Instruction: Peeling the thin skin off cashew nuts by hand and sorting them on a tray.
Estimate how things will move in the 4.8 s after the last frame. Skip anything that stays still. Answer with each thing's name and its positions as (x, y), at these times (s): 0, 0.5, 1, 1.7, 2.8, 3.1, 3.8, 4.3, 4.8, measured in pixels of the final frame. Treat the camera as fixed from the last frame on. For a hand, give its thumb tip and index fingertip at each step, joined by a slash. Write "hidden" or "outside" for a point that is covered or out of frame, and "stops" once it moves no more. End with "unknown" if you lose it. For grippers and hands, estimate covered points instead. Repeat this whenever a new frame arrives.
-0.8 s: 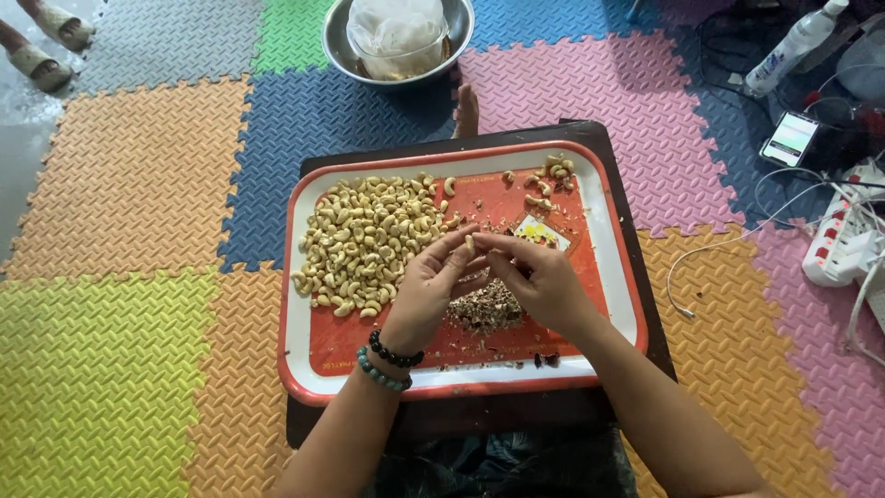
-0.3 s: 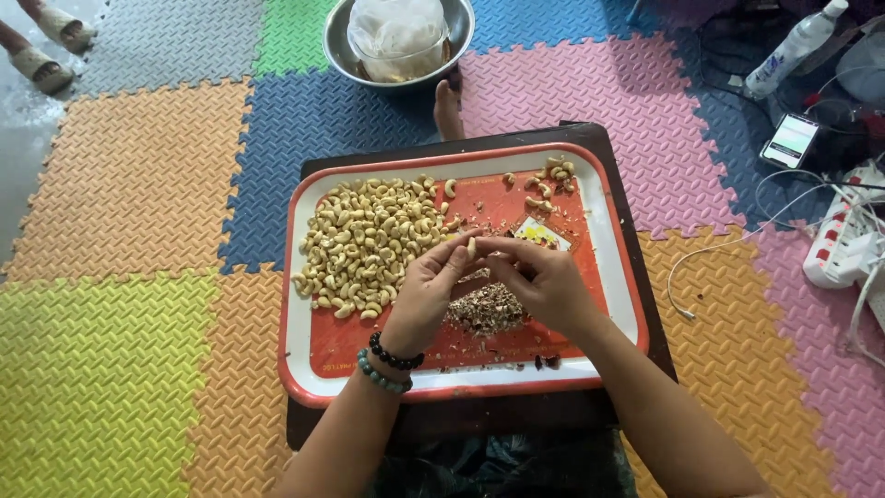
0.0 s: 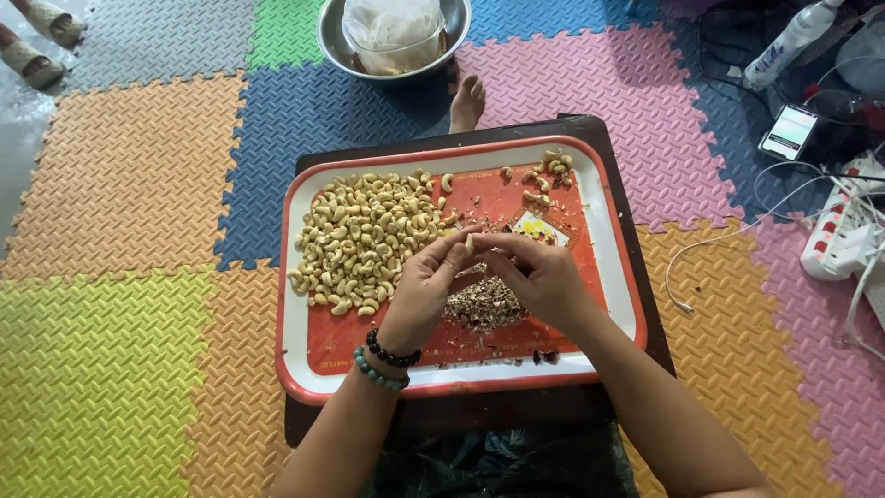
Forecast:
cashew nut with brown skin: (543, 201) (543, 201) (521, 219) (491, 244) (476, 247) (481, 248) (450, 228) hidden hidden
small black peeling knife: (517, 261) (518, 263) (518, 257) (518, 249) (527, 249) (523, 255) (564, 227) (532, 261) (525, 250)
left hand: (461, 243)/(478, 224) (464, 248)/(479, 229) (442, 236)/(436, 207) (485, 264)/(481, 240) (473, 256)/(471, 240) (474, 253)/(475, 240) (445, 240)/(440, 234) (474, 260)/(476, 248) (474, 263)/(479, 248)
right hand: (489, 253)/(478, 237) (493, 251)/(481, 241) (549, 210)/(550, 173) (491, 261)/(495, 245) (499, 249)/(502, 238) (487, 257)/(492, 248) (527, 233)/(533, 209) (506, 275)/(493, 244) (501, 268)/(492, 232)

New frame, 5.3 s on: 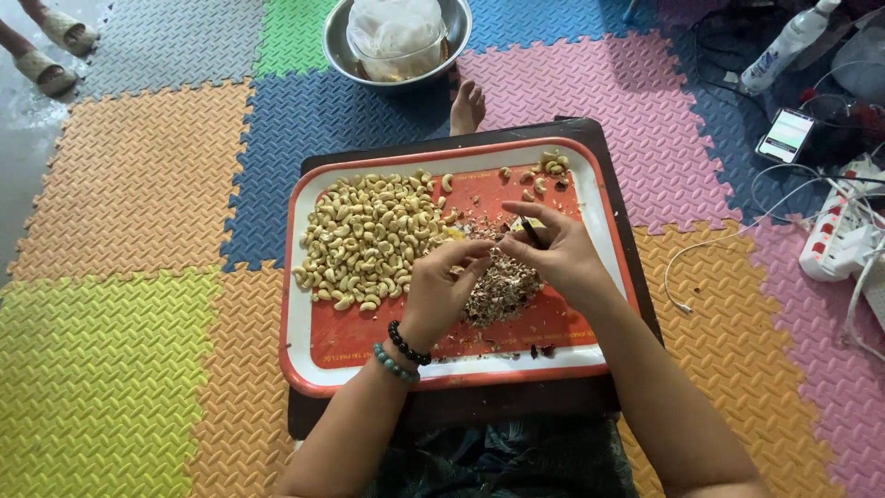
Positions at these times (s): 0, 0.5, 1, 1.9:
cashew nut with brown skin: (527, 196) hidden hidden (477, 226)
small black peeling knife: (532, 235) (535, 210) (537, 191) (523, 247)
left hand: (492, 258)/(494, 244) (477, 250)/(476, 248) (458, 243)/(459, 231) (471, 233)/(470, 225)
right hand: (497, 245)/(505, 206) (514, 234)/(522, 192) (524, 204)/(519, 167) (492, 240)/(482, 216)

